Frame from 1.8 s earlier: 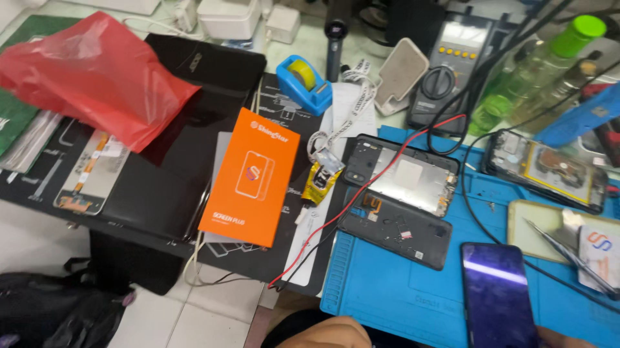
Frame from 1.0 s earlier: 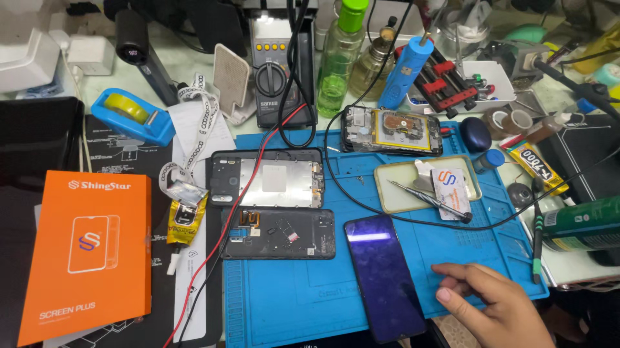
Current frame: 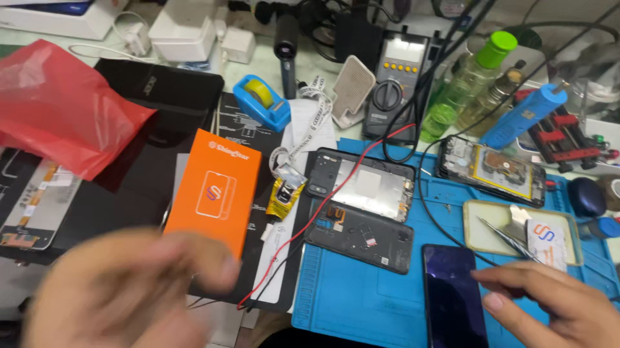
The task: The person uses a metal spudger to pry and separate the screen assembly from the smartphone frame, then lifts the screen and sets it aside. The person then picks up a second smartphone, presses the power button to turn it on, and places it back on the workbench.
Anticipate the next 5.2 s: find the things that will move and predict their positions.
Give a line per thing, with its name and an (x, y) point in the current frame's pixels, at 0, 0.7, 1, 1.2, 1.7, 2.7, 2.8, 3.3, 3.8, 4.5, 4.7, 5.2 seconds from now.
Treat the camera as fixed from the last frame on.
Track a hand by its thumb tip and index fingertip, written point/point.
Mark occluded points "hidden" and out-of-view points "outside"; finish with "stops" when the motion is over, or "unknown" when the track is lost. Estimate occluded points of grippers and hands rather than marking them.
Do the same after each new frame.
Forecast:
black smartphone with glossy dark screen: (453, 300) hidden hidden hidden hidden (468, 307) (470, 307) (488, 311) (440, 305) (434, 300) (434, 302) (427, 306)
small piece of clear tape: hidden hidden hidden hidden hidden hidden hidden hidden hidden (457, 338) (455, 340) outside
left hand: (233, 253)/(219, 206) (265, 124)/(228, 51) (263, 118)/(238, 67) (263, 119)/(242, 64) (263, 120)/(242, 73) outside/(404, 304) outside/(412, 305) (476, 339)/(450, 284) (471, 307)/(453, 264) (465, 312)/(447, 259) (463, 315)/(445, 262) (465, 333)/(445, 277)
right hand: (485, 300)/(478, 273) (254, 93)/(258, 92) (260, 89)/(260, 94) (271, 95)/(270, 101) (271, 110)/(279, 114) (464, 343)/(544, 296) (472, 346)/(548, 298) outside/(601, 335) outside outside/(468, 347) outside/(469, 347) outside/(485, 308)

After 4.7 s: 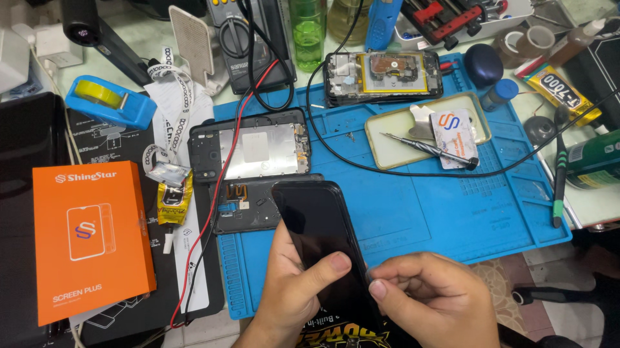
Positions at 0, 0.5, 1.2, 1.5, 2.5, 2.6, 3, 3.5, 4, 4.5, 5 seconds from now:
black smartphone with glossy dark screen: (325, 251) (322, 258) (323, 257) (324, 249) (404, 238) (403, 236) (384, 242) stops
left hand: (342, 258)/(325, 206) (349, 275)/(328, 222) (349, 268)/(329, 220) (333, 251)/(316, 206) unknown
right hand: (380, 290)/(380, 275) (371, 298)/(386, 231) (363, 310)/(370, 273) (366, 307)/(373, 267) (431, 193)/(436, 182) (428, 193)/(435, 181) (387, 183)/(390, 166) (60, 108)/(66, 97) (69, 107)/(75, 108) (67, 111)/(83, 119) (58, 121)/(83, 116)

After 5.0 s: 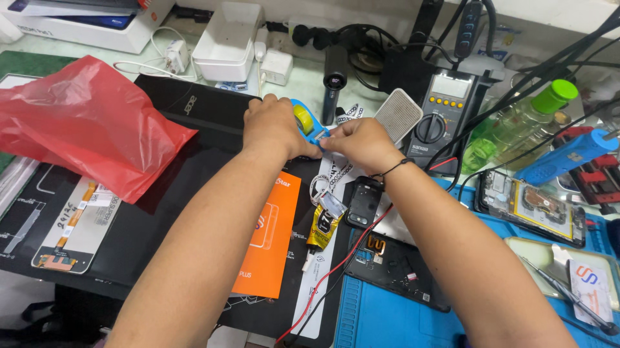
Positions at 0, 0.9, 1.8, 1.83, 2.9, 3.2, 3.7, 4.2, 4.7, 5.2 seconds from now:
left hand: (319, 159)/(289, 112) (334, 165)/(295, 81) outside outside outside outside outside outside outside outside
right hand: (311, 140)/(320, 141) (455, 274)/(449, 242) outside outside outside outside outside outside outside outside

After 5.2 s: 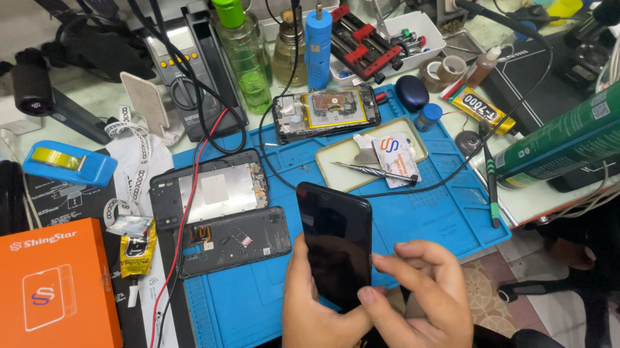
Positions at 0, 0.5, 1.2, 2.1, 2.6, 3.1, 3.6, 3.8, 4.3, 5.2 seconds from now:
black smartphone with glossy dark screen: (336, 249) (336, 246) (388, 252) (314, 237) (325, 233) (334, 236) (333, 245) (336, 245) (332, 245) (358, 244)
left hand: (382, 292)/(340, 232) (386, 283)/(339, 230) (348, 279)/(336, 217) (345, 253)/(315, 209) (356, 252)/(325, 202) (360, 249)/(332, 200) (358, 252)/(334, 210) (361, 252)/(333, 207) (358, 253)/(331, 207) (382, 269)/(347, 202)
right hand: (366, 292)/(383, 259) (365, 285)/(375, 255) (424, 256)/(420, 225) (373, 293)/(365, 272) (375, 290)/(373, 271) (377, 287)/(372, 250) (377, 289)/(372, 254) (375, 289)/(372, 255) (375, 296)/(370, 262) (383, 289)/(382, 235)

